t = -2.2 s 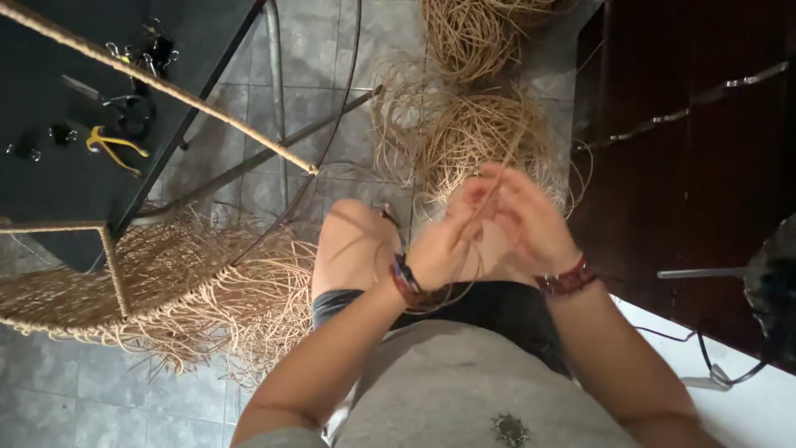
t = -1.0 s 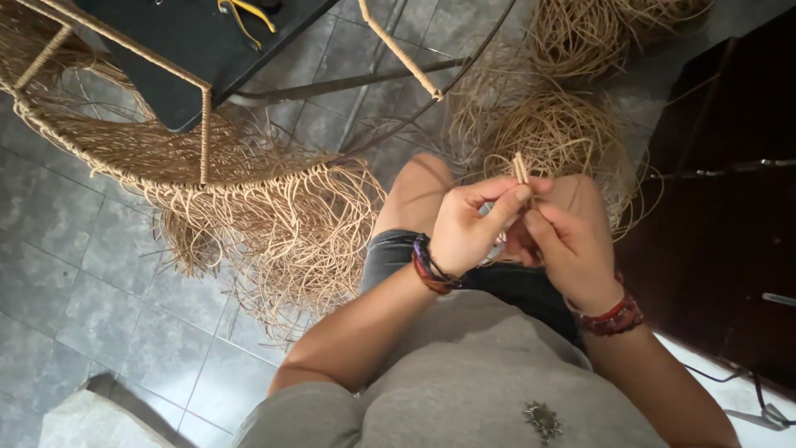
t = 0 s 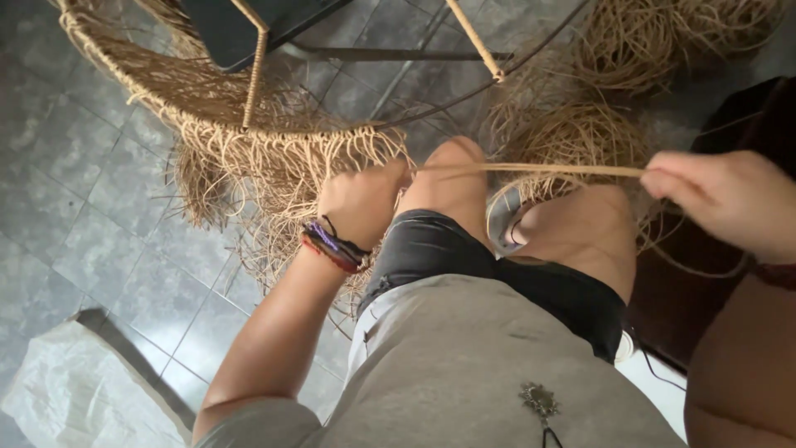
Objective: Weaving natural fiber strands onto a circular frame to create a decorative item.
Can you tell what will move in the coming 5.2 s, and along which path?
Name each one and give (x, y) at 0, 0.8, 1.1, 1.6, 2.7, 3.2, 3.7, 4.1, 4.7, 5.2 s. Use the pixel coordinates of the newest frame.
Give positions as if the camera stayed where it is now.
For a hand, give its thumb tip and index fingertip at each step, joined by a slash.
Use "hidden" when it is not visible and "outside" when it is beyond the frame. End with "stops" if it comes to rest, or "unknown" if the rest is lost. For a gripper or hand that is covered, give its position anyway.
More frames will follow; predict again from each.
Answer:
long tan fiber strand: (535, 168) (475, 206) (454, 187) (474, 187) (454, 210) (446, 195) (408, 153) (454, 173) (436, 138) (436, 147)
left hand: (404, 183)/(399, 183) (466, 232)/(475, 174) (365, 226)/(360, 220) (405, 216)/(408, 201) (405, 207)/(402, 208) (395, 208)/(401, 203) (420, 186)/(427, 172) (436, 154)/(406, 116) (444, 150)/(442, 144) (437, 144)/(426, 138)
right hand: (649, 182)/(655, 202) (482, 212)/(501, 214) (530, 182)/(548, 194) (526, 187)/(536, 198) (508, 224)/(524, 230) (498, 195)/(494, 194) (452, 138)/(440, 135) (411, 107)/(417, 113) (448, 164)/(444, 149) (442, 146)/(439, 148)

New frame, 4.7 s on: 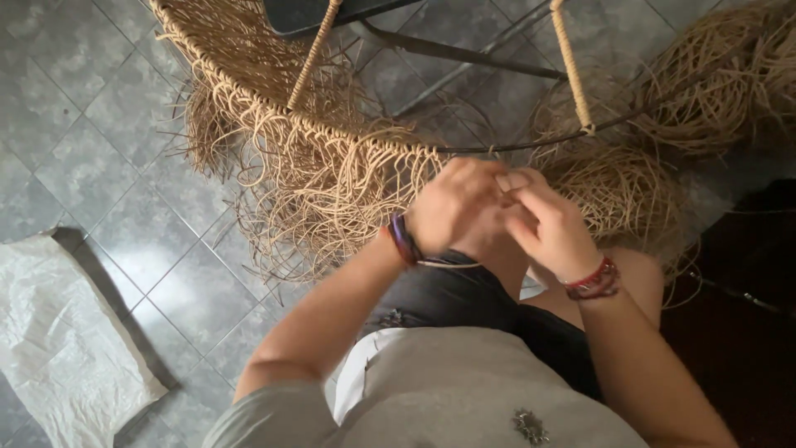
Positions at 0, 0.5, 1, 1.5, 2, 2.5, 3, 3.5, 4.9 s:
long tan fiber strand: (500, 184) (497, 192) (485, 193) (474, 191) (473, 194) (463, 201) (459, 203) (458, 202) (459, 173)
left hand: (508, 202)/(506, 194) (498, 190)/(488, 179) (491, 246)/(484, 240) (500, 243)/(505, 241) (487, 206)/(491, 207) (474, 207)/(482, 209) (473, 260)/(481, 268) (407, 297)/(418, 307) (434, 88)/(438, 92)
right hand: (504, 214)/(504, 196) (503, 193)/(499, 193) (492, 193)/(493, 192) (489, 182)/(494, 187) (482, 183)/(483, 188) (478, 181)/(476, 189) (476, 181)/(473, 185) (467, 189)/(463, 192) (481, 233)/(478, 234)

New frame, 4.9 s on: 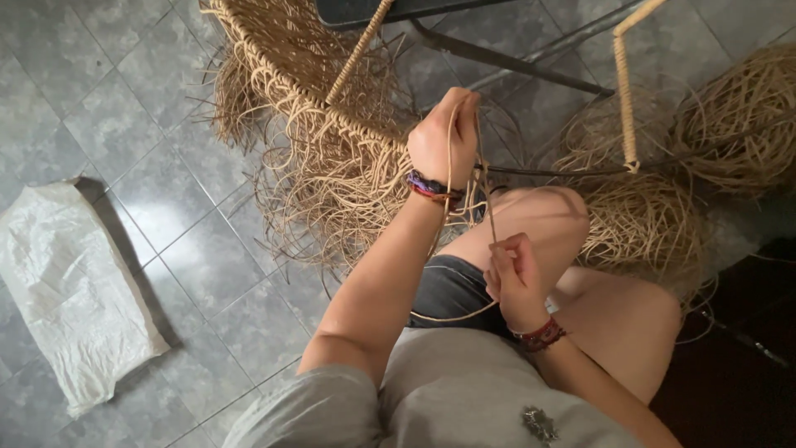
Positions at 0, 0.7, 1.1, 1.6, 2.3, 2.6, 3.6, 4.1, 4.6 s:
long tan fiber strand: (485, 187) (468, 190) (462, 191) (459, 186) (459, 186) (459, 186) hidden hidden hidden
left hand: (474, 99)/(477, 103) (463, 215)/(472, 213) (450, 197)/(449, 190) (436, 185)/(429, 186) (416, 168)/(413, 167) (412, 194)/(411, 203) (644, 279)/(668, 262) (682, 251)/(691, 245) (689, 284)/(672, 283)
right hand: (498, 248)/(495, 248) (502, 184)/(506, 163) (472, 171)/(455, 151) (472, 171)/(464, 154) (471, 170)/(457, 152) (476, 172)/(467, 153) (602, 279)/(609, 260) (646, 216)/(661, 214) (728, 299)/(725, 299)

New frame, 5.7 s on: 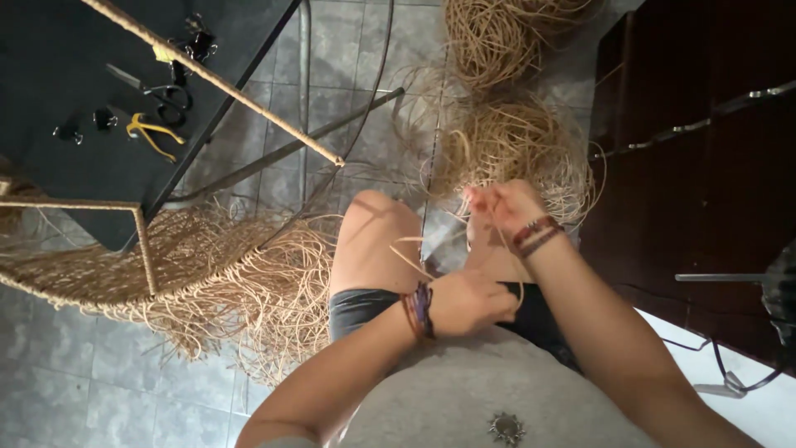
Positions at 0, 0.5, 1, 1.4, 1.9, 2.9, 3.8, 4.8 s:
long tan fiber strand: (512, 264) (535, 292) (496, 290) (497, 285) (476, 214) (477, 198) (474, 158) (424, 231)
left hand: (514, 317)/(510, 308) (473, 160)/(487, 164) (472, 227)/(481, 238) (518, 222)/(524, 207) (462, 142)/(488, 144) (469, 230)/(472, 226) (471, 251)/(474, 248) (398, 210)/(421, 202)
right hand: (495, 182)/(484, 189) (512, 209)/(503, 222) (516, 151)/(504, 152) (503, 175)/(488, 180) (478, 208)/(467, 228) (468, 160)/(446, 156) (464, 138)/(434, 147) (420, 239)/(407, 264)

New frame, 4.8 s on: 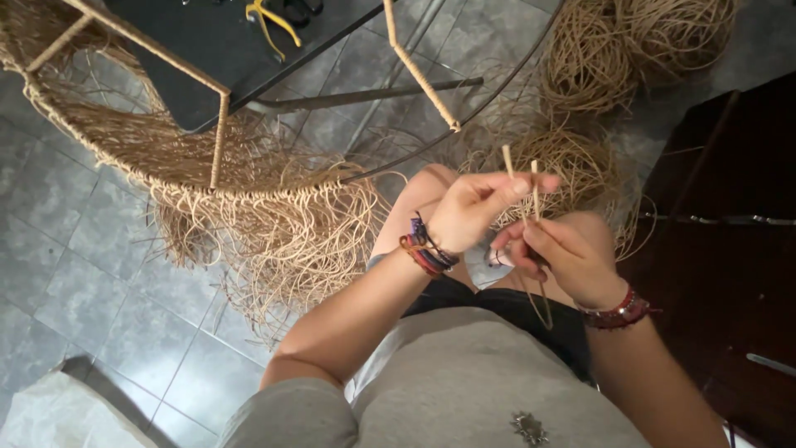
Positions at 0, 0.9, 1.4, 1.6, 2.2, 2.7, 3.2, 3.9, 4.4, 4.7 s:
long tan fiber strand: (536, 218) (496, 229) (472, 202) (464, 219) (453, 228) (434, 233) (430, 220) (410, 210) (391, 203) (350, 147)
left hand: (527, 187)/(548, 188) (477, 215)/(405, 132) (392, 222)/(382, 221) (362, 245)/(371, 206) (417, 252)/(391, 210) (410, 267)/(379, 215) (359, 233)/(362, 225) (315, 216)/(315, 217) (304, 226)/(301, 217) (399, 201)/(372, 165)
right hand: (524, 224)/(496, 243) (514, 229)/(505, 253) (561, 207)/(569, 221) (530, 214)/(536, 220) (475, 226)/(492, 236) (463, 228)/(486, 231) (496, 218)/(512, 233) (503, 212)/(516, 217) (454, 165)/(437, 172) (387, 133)/(380, 132)

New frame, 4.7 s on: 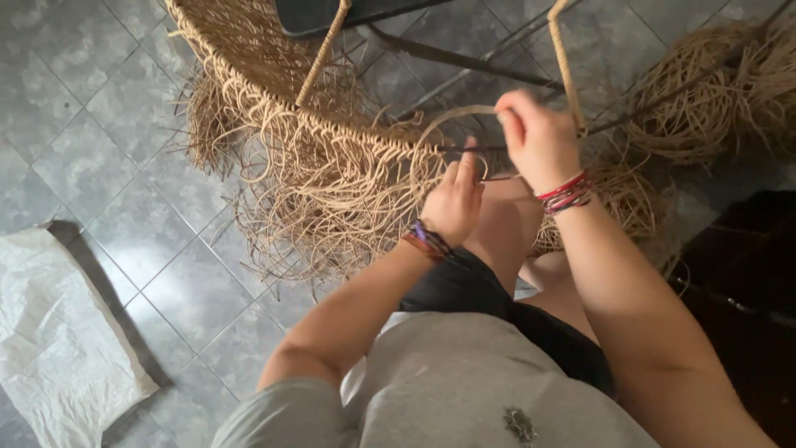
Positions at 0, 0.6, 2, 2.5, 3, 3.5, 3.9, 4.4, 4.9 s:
long tan fiber strand: (458, 113) (512, 181) (492, 184) (487, 192) (486, 191) (486, 195) (491, 204) (475, 203) (462, 211)
left hand: (479, 187)/(469, 141) (508, 228)/(508, 222) (485, 203)/(485, 218) (517, 251)/(477, 259) (488, 285)/(495, 285) (485, 186)/(491, 199) (501, 300)/(490, 313) (458, 255)/(451, 256) (478, 193)/(471, 204)
right hand: (504, 113)/(498, 109) (513, 203)/(501, 195) (504, 169)/(507, 171) (494, 181)/(495, 181) (495, 179)/(497, 179) (487, 178)/(485, 182) (488, 178)/(489, 181) (484, 180)/(490, 180) (469, 181)/(475, 182)

